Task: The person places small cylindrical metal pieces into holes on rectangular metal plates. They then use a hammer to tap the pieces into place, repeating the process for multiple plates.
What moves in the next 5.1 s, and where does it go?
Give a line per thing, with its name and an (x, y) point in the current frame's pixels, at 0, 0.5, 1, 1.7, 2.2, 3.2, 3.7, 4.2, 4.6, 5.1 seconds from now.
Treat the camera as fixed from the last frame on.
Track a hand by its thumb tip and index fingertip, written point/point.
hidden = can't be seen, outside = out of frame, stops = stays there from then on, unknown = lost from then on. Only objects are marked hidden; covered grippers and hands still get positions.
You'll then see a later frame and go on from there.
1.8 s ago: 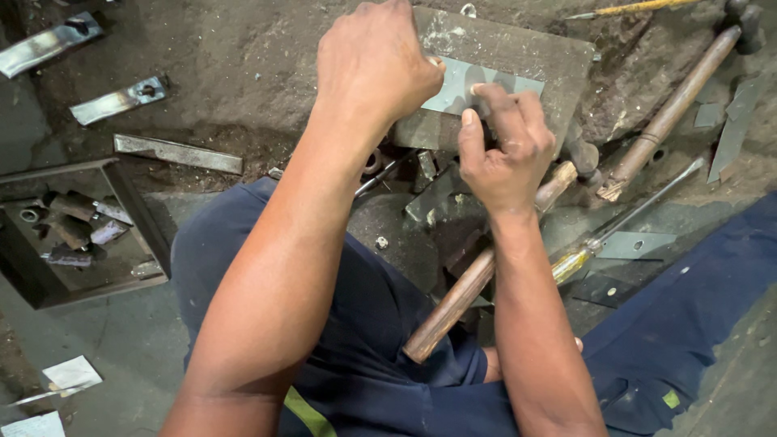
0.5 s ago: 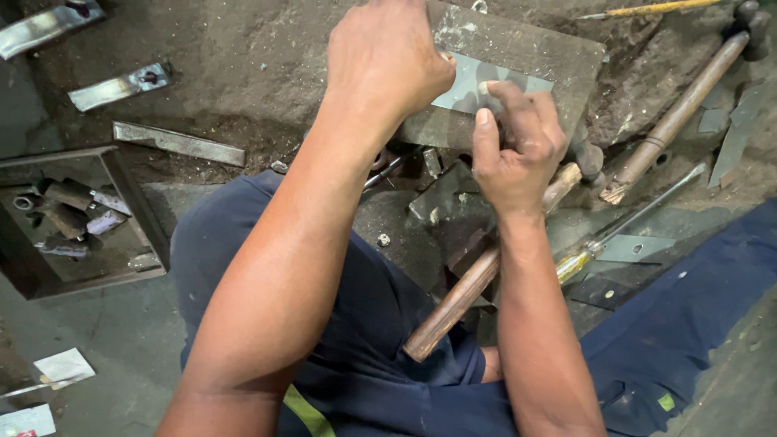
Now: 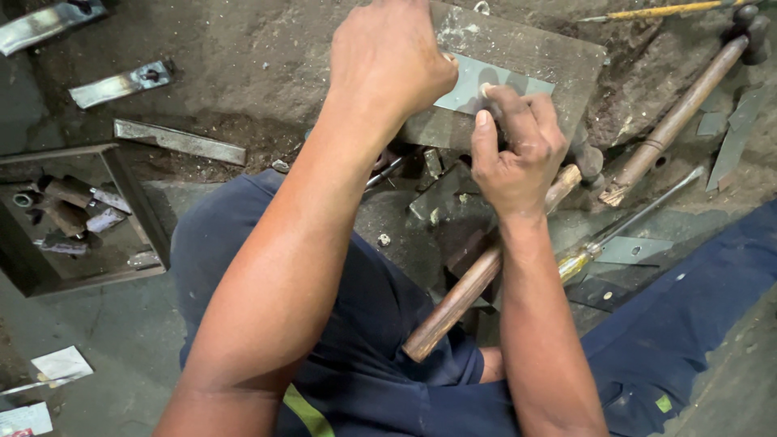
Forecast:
right hand: (486, 113)/(491, 89) (489, 115)/(493, 90) (486, 112)/(490, 83) (492, 113)/(496, 90) (490, 113)/(491, 92) (505, 108)/(508, 81) (506, 109)/(509, 83) (493, 114)/(496, 80) stops

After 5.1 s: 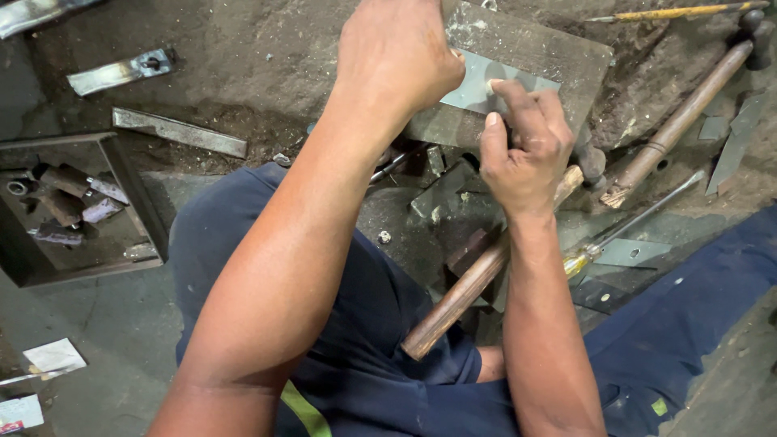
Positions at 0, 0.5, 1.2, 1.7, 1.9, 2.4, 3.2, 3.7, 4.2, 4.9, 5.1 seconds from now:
left hand: (444, 51)/(434, 26) (447, 52)/(433, 26) (441, 50)/(432, 27) (441, 52)/(429, 33) (440, 53)/(430, 34) (439, 52)/(428, 34) (440, 52)/(424, 31) (441, 52)/(423, 27) (437, 50)/(422, 29) (443, 61)/(402, 22) (453, 61)/(413, 38)
right hand: (497, 117)/(499, 83) (500, 119)/(503, 85) (498, 118)/(502, 85) (501, 119)/(503, 87) (501, 119)/(499, 92) (501, 119)/(502, 89) (497, 119)/(495, 87) (496, 122)/(491, 87) (495, 117)/(490, 91) (545, 110)/(565, 77) (549, 116)/(575, 75)

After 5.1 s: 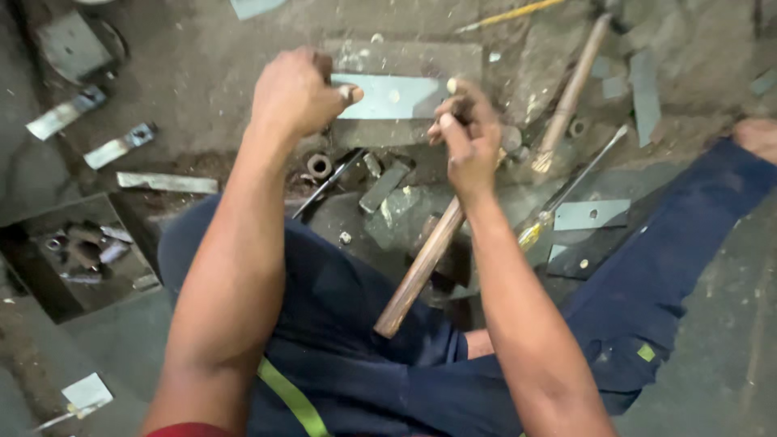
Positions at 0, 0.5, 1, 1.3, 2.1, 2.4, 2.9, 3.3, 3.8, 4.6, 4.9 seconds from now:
rectangular metal plate: (392, 97) (435, 119) (435, 106) (419, 102) (410, 105) (410, 105) (407, 104) stops
left hand: (359, 94)/(329, 85) (418, 173)/(381, 179) (425, 172)/(411, 158) (407, 147)/(406, 47) (397, 146)/(395, 56) (400, 148)/(396, 57) (389, 136)/(389, 60) (389, 140)/(387, 60) (389, 137)/(388, 59) (388, 140)/(388, 57) (388, 91)/(361, 72)
right hand: (448, 116)/(455, 82) (476, 117)/(494, 69) (477, 125)/(481, 92) (457, 132)/(464, 87) (426, 144)/(422, 97) (443, 130)/(434, 103) (423, 133)/(407, 106) (421, 136)/(405, 109) (422, 135)/(407, 110) (425, 131)/(412, 106) (505, 184)/(521, 156)

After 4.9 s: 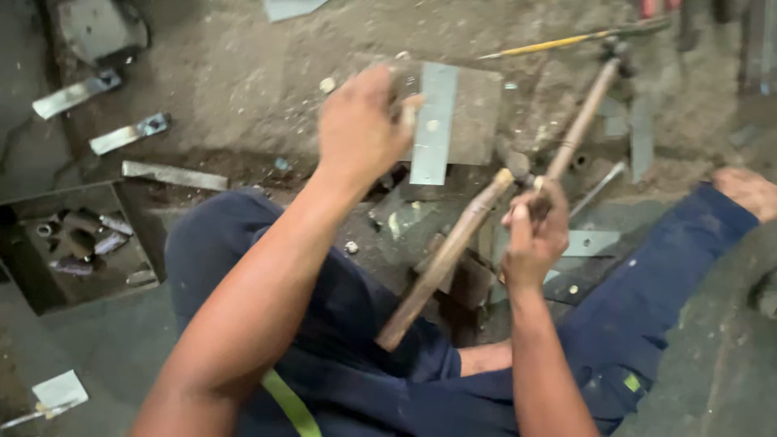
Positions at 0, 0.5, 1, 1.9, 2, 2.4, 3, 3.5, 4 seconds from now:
rectangular metal plate: (433, 124) (457, 99) (624, 200) (632, 221) stops
rectangular metal plate: (641, 138) (641, 138) (641, 138) (701, 120) (709, 117) (514, 138) (409, 100) stops
left hand: (421, 112)/(395, 92) (437, 148)/(428, 156) (586, 212)/(565, 216) (638, 96)/(653, 80) (670, 94)/(692, 77) (498, 117)/(489, 106) (365, 80)/(360, 61) (363, 84)/(350, 50) (364, 84)/(348, 48)
right hand: (523, 207)/(541, 183) (537, 276)/(554, 250) (633, 323)/(662, 297) (591, 295)/(598, 263) (587, 291)/(596, 261) (622, 298)/(599, 264) (431, 145)/(438, 115) (398, 129)/(401, 95) (396, 129)/(398, 95)

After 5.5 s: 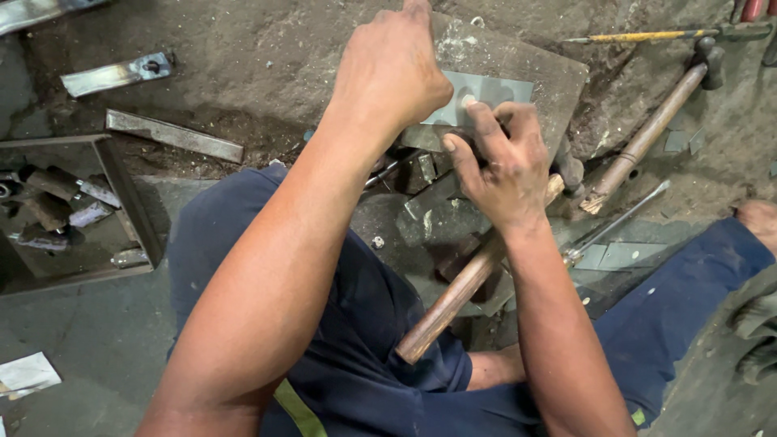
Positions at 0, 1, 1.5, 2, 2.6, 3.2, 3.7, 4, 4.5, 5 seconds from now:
right hand: (446, 139)/(469, 102) (456, 126)/(483, 95) (445, 131)/(470, 97) (453, 127)/(477, 95) (453, 126)/(474, 93) (447, 128)/(468, 97) (447, 129)/(466, 100) (448, 122)/(468, 92) (464, 121)/(473, 94) (495, 112)/(508, 96)

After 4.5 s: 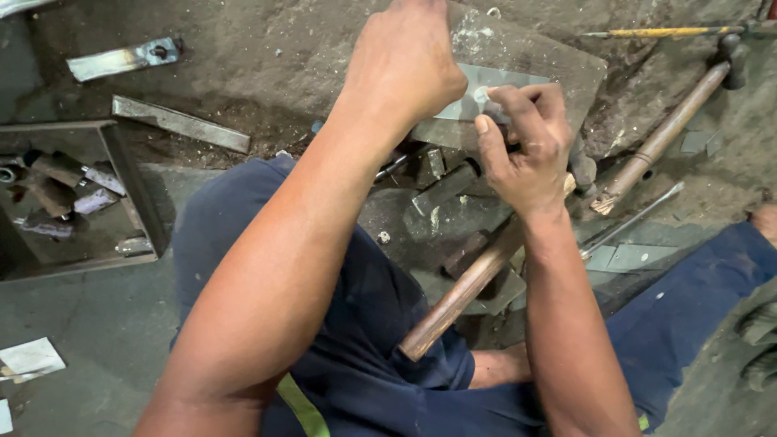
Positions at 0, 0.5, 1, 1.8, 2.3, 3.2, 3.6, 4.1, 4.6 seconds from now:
rectangular metal plate: (483, 95) (478, 94) (461, 85) (473, 64) (466, 58) stops
large wooden-handled hammer: (493, 259) (493, 259) (493, 259) (510, 248) (547, 288) (532, 265) (534, 266) outside (737, 286)
dark steel punch: (444, 188) (444, 188) (444, 188) (444, 188) (459, 171) (536, 19) (541, 8) (536, 39) (528, 11)
left hand: (441, 60)/(438, 17) (433, 59)/(432, 8) (435, 62)/(416, 9) (463, 53)/(445, 38) (437, 183)/(428, 158) (520, 39)/outside (518, 36)/outside (515, 54)/(505, 25) (503, 36)/(494, 5)
right hand: (483, 120)/(494, 93) (515, 112)/(530, 96) (559, 81)/(582, 44) (485, 225)/(550, 204) (525, 255)/(548, 214) (509, 251)/(537, 203) (509, 250)/(539, 204) (703, 324)/(739, 282) (605, 268)/(623, 240)

